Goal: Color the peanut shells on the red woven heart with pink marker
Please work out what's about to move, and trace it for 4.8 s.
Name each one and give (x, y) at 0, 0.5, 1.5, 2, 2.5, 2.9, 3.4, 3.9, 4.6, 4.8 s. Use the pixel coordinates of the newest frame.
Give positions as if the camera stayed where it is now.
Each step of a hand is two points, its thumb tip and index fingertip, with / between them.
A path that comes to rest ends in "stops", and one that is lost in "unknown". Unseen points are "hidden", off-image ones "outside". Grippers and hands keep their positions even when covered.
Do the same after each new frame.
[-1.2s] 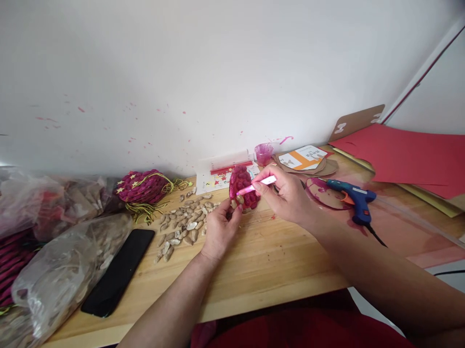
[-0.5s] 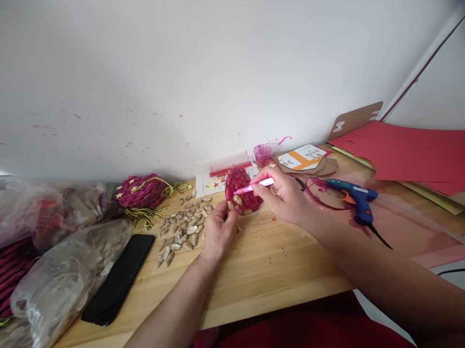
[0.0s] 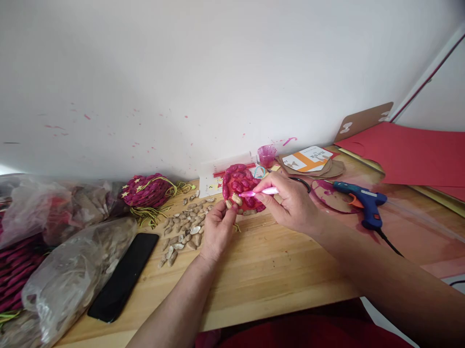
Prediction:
left hand: (238, 203)/(241, 208) (240, 204)/(241, 208) (238, 204)/(239, 209) (238, 206)/(239, 212) (238, 206)/(240, 212) (239, 206)/(240, 210) (240, 206)/(241, 209) (237, 203)/(237, 208) (234, 201)/(230, 207) (234, 201)/(230, 206)
right hand: (257, 192)/(258, 196) (258, 195)/(257, 198) (260, 190)/(260, 191) (258, 192)/(260, 194) (260, 189)/(260, 191) (263, 187)/(261, 187) (260, 187)/(260, 189) (257, 193)/(259, 195) (253, 202)/(253, 205) (254, 200)/(252, 204)

